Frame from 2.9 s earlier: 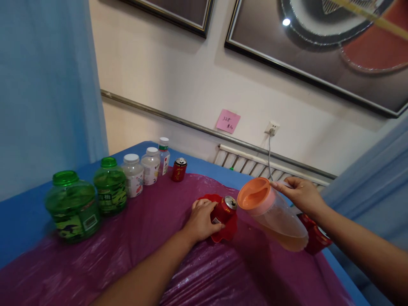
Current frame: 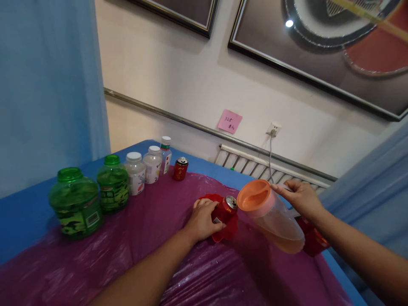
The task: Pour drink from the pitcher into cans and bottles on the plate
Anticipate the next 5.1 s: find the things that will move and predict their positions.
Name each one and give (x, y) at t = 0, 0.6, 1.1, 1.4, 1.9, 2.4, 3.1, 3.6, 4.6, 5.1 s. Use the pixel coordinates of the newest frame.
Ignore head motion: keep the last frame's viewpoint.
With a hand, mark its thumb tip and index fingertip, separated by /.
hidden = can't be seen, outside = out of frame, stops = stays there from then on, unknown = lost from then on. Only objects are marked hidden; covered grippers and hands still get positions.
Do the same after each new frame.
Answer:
clear pitcher with orange lid: (270, 215) (261, 202) (264, 210) (265, 209) (269, 207) stops
red can with silver top: (225, 211) (223, 208) (222, 207) (220, 206) (223, 207) (228, 212) (278, 243) (328, 258) (328, 263) (328, 263)
left hand: (224, 227)/(222, 211) (222, 222)/(220, 203) (222, 219)/(221, 203) (221, 218)/(220, 202) (225, 220)/(222, 202) (225, 224)/(227, 206) (224, 208)/(222, 197) (221, 201)/(218, 195) (212, 208)/(216, 202) unknown
right hand: (271, 185)/(291, 198) (286, 187)/(288, 200) (292, 202)/(288, 212) (300, 210)/(294, 212) (247, 239)/(252, 223) (225, 219)/(234, 200) (277, 247)/(286, 232) (324, 253)/(338, 255) (245, 238)/(246, 224) (174, 167)/(185, 159)

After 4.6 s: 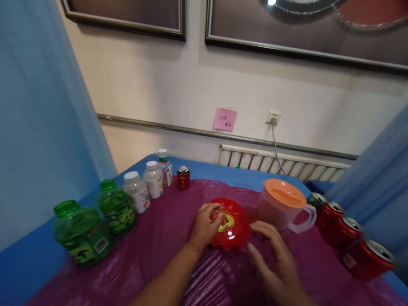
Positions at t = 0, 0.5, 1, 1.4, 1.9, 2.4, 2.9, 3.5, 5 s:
clear pitcher with orange lid: (279, 207) (279, 207) (279, 207) (279, 207) (279, 207) (279, 207) (278, 207) (282, 215) (278, 209)
red can with black rim: (183, 178) (180, 179) (184, 176) (215, 193) (235, 213) (223, 204) (223, 204) (227, 207) (233, 212)
right hand: (253, 246)/(253, 230) (175, 178)/(186, 167) (180, 175)/(189, 164) (213, 193)/(220, 170) (240, 221)/(249, 192) (305, 223)/(319, 214) (307, 200)/(304, 212) (298, 187)/(309, 202) (277, 180)/(298, 191)

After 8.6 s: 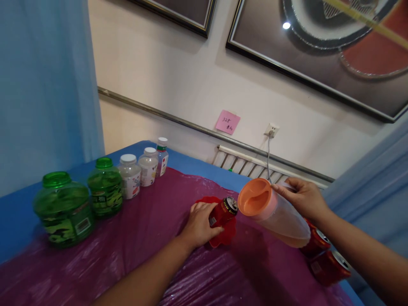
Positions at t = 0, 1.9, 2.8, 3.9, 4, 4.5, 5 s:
clear pitcher with orange lid: (273, 213) hidden (265, 204) stops
red can with black rim: (224, 213) (223, 208) (224, 206) (289, 237) (333, 268) (357, 288) (362, 296)
left hand: (221, 231)/(220, 209) (220, 223)/(218, 202) (219, 221)/(217, 201) (227, 224)/(228, 203) (226, 216)/(226, 202) (225, 212)/(222, 202) (224, 211)/(222, 203)

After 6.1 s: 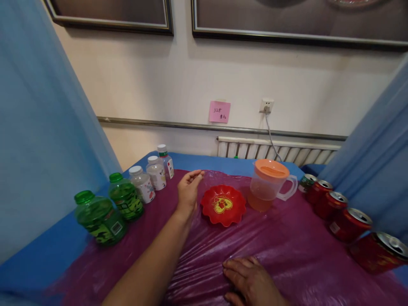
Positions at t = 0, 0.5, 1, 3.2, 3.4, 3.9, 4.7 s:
clear pitcher with orange lid: (266, 184) (266, 184) (266, 184) (266, 184) (266, 184) (264, 181) (262, 168)
green plastic bottle: (100, 218) (100, 218) (100, 218) (212, 174) (213, 183) (221, 190) (224, 190)
left hand: (203, 175)/(200, 172) (189, 174)/(188, 171) (186, 179)/(184, 176) (222, 182)/(210, 172) (220, 188)/(210, 178) (223, 198)/(215, 186) (222, 201)/(216, 186)
right hand: (224, 303)/(218, 275) (227, 299)/(219, 275) (227, 297)/(221, 277) (297, 250)/(292, 240) (299, 213)/(300, 202) (287, 172)/(287, 185) (270, 138)/(284, 148)

